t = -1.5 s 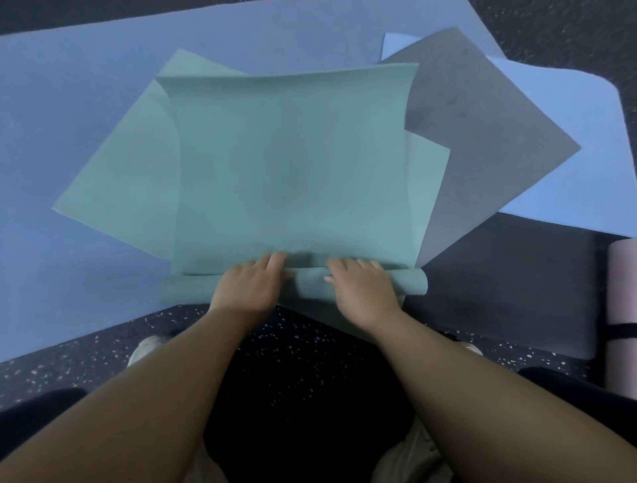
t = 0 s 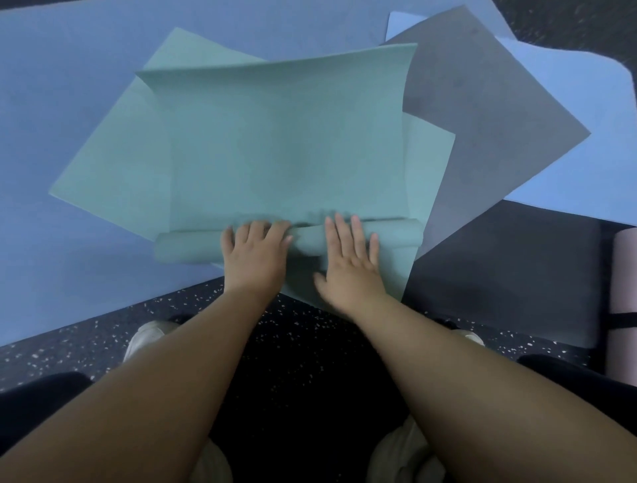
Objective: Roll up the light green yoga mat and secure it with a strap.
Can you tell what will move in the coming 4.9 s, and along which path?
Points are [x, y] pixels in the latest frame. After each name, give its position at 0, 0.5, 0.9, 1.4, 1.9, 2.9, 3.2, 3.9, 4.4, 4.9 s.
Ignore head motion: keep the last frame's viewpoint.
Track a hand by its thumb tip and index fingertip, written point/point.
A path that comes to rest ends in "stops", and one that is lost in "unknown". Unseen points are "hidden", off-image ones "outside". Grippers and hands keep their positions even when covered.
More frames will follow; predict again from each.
light teal-green yoga mat: [287, 164] [287, 160] [287, 156] [292, 169] [296, 225] [299, 198] [304, 196] [301, 189] [314, 185] [316, 219]
left hand: [286, 233]/[281, 222] [298, 251]/[296, 205] [295, 230]/[295, 193] [277, 246]/[281, 217] [289, 273]/[288, 260] [313, 250]/[315, 208] [314, 238]/[318, 202] [285, 251]/[303, 205] [298, 203]/[310, 166] [282, 246]/[305, 212]
right hand: [317, 267]/[333, 212] [321, 244]/[324, 194] [366, 230]/[355, 189] [351, 239]/[354, 215] [356, 275]/[355, 261] [342, 265]/[343, 245] [331, 286]/[347, 234] [330, 230]/[339, 180] [351, 213]/[339, 177] [346, 250]/[341, 216]

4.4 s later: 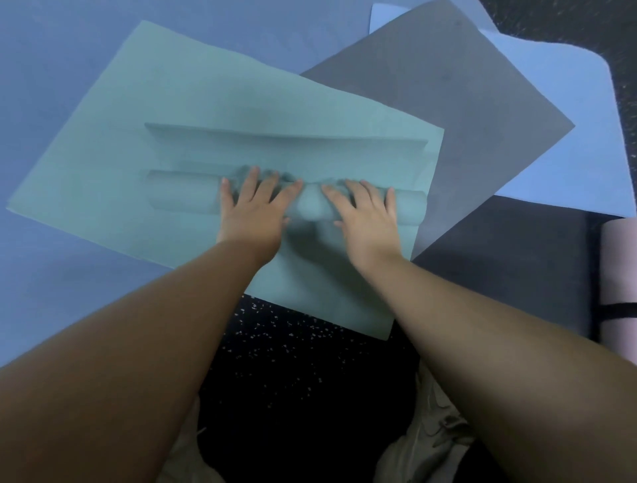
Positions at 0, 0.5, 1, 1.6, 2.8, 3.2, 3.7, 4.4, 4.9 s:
light teal-green yoga mat: [303, 187] [307, 224] [313, 284] [314, 272] [320, 275] [379, 278] [405, 295] [427, 293] outside
left hand: [287, 208]/[297, 167] [272, 254]/[294, 217] [290, 309]/[304, 268] [282, 283]/[299, 238] [309, 292]/[317, 238] [323, 361]/[345, 343] [341, 424]/[366, 392] [326, 392]/[252, 269] unknown
right hand: [343, 215]/[329, 178] [340, 254]/[333, 219] [346, 307]/[337, 273] [318, 302]/[332, 244] [325, 298]/[324, 231] [392, 297]/[393, 256] [409, 313]/[418, 266] [439, 341]/[468, 279] [492, 446]/[519, 355]

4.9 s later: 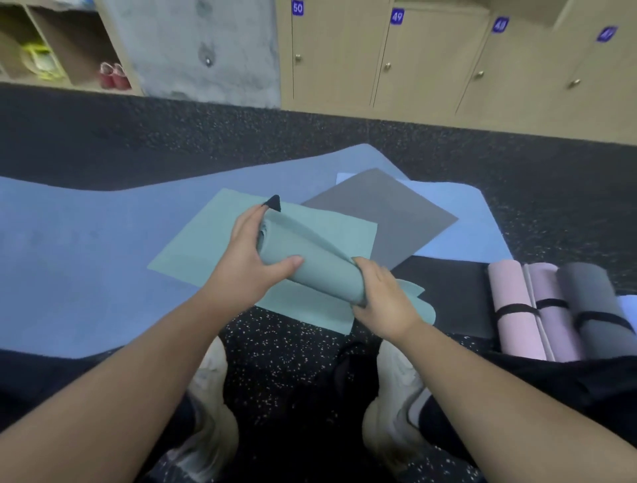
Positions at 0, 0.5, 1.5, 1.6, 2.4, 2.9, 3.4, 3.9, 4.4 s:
light teal-green yoga mat: [338, 271] [336, 187] [310, 157] [312, 161] [306, 206] [311, 211] [300, 215] [295, 215] [315, 169]
black elastic strap: [273, 204] [308, 100] [270, 122] [277, 115] [281, 193] [248, 189] [260, 209] [267, 215] [284, 169]
left hand: [298, 255]/[269, 203] [333, 184]/[304, 118] [277, 152]/[263, 136] [287, 155]/[271, 111] [276, 223]/[298, 180] [253, 223]/[255, 185] [244, 255]/[247, 199] [248, 251]/[255, 205] [262, 216]/[263, 157]
right hand: [355, 300]/[351, 257] [320, 230]/[322, 165] [308, 204]/[312, 144] [306, 209]/[307, 147] [299, 243]/[288, 180] [335, 248]/[336, 199] [317, 240]/[313, 192] [316, 252]/[314, 194] [353, 206]/[353, 168]

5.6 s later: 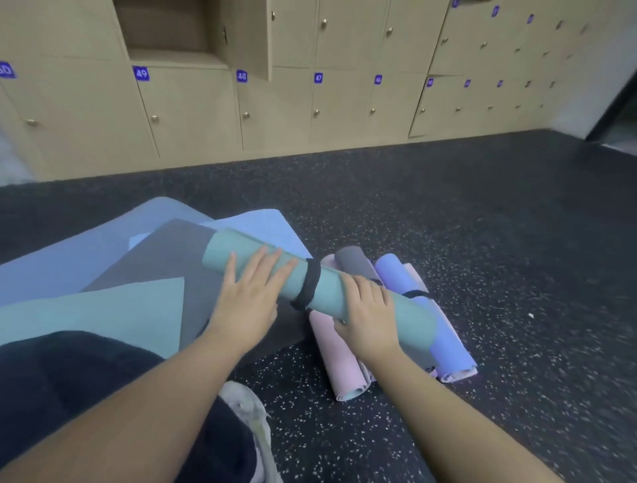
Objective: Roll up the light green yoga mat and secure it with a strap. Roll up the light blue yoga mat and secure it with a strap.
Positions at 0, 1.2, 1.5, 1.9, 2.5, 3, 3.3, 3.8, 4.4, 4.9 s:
light teal-green yoga mat: [325, 289] [413, 287] [409, 294] [409, 295] [406, 306] stops
black elastic strap: [310, 283] [401, 276] [400, 282] [401, 285] [397, 291] [397, 291] [397, 291] hidden hidden hidden
left hand: [261, 322]/[283, 265] [314, 323]/[317, 288] [310, 323]/[313, 288] [307, 321]/[309, 285] [244, 276]/[235, 233] outside outside [10, 423]/[7, 390] [58, 465]/[57, 434] [77, 455]/[66, 431]
right hand: [338, 315]/[343, 280] [407, 304]/[430, 291] [407, 308]/[424, 297] [407, 310]/[421, 298] [321, 274]/[340, 251] [113, 232]/[135, 185] [97, 266]/[112, 227] [82, 333]/[96, 300] [133, 407]/[122, 384] [121, 425]/[108, 405]

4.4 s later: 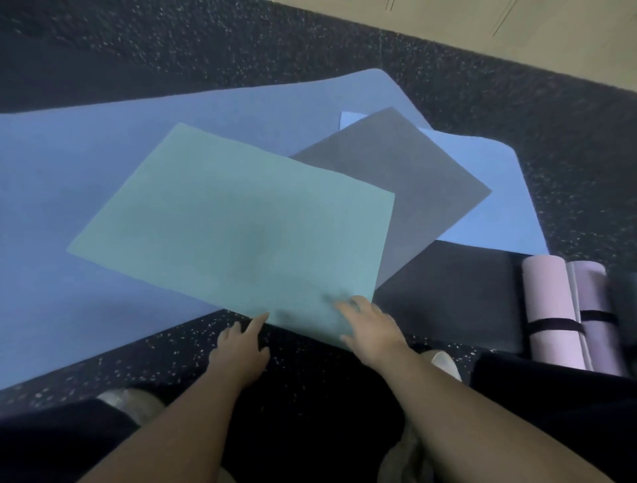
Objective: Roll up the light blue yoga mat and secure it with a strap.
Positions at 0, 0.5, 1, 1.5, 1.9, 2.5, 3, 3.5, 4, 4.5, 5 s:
light green yoga mat: [249, 231] [249, 231] [259, 188] [213, 130] [204, 133] [227, 134] [275, 148] [338, 167] [345, 206] [329, 225] [304, 228]
left hand: [267, 343]/[266, 308] [280, 341]/[270, 306] [297, 282]/[279, 240] [250, 188]/[219, 127] [233, 179]/[239, 168] [164, 91]/[190, 80] [247, 165]/[242, 97] [302, 292]/[294, 210] [296, 259]/[318, 246] [279, 305]/[292, 304] [266, 328]/[291, 312]
right hand: [342, 331]/[332, 297] [324, 340]/[312, 307] [326, 292]/[304, 258] [295, 218]/[259, 167] [294, 212]/[244, 167] [237, 148]/[199, 79] [332, 171]/[324, 111] [407, 210]/[414, 161] [429, 265]/[436, 230] [384, 300]/[380, 273] [365, 285]/[360, 242]

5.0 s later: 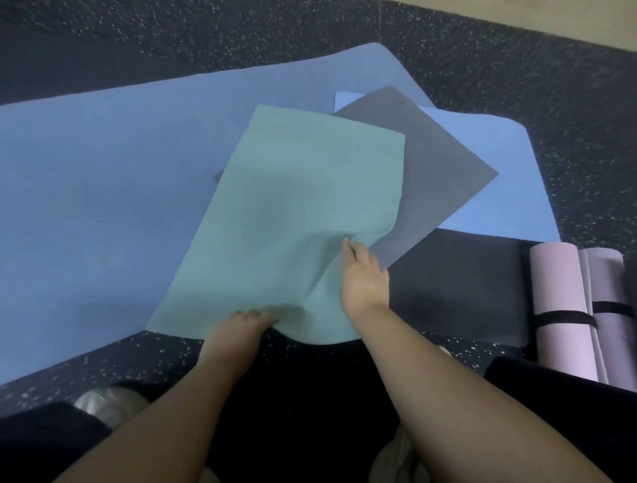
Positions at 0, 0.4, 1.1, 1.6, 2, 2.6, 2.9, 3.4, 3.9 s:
left hand: [252, 325]/[279, 308] [279, 310]/[291, 296] [244, 324]/[255, 320] [260, 326]/[243, 331] [250, 344]/[242, 338] [253, 327]/[253, 323] [256, 302]/[252, 304] [259, 318]/[261, 309] [269, 313]/[269, 302]
right hand: [356, 279]/[351, 233] [331, 291]/[341, 268] [344, 336]/[332, 321] [335, 338]/[326, 329] [333, 338]/[330, 344] [323, 341]/[331, 342] [325, 321]/[333, 326] [327, 310]/[338, 309] [322, 318]/[334, 319]

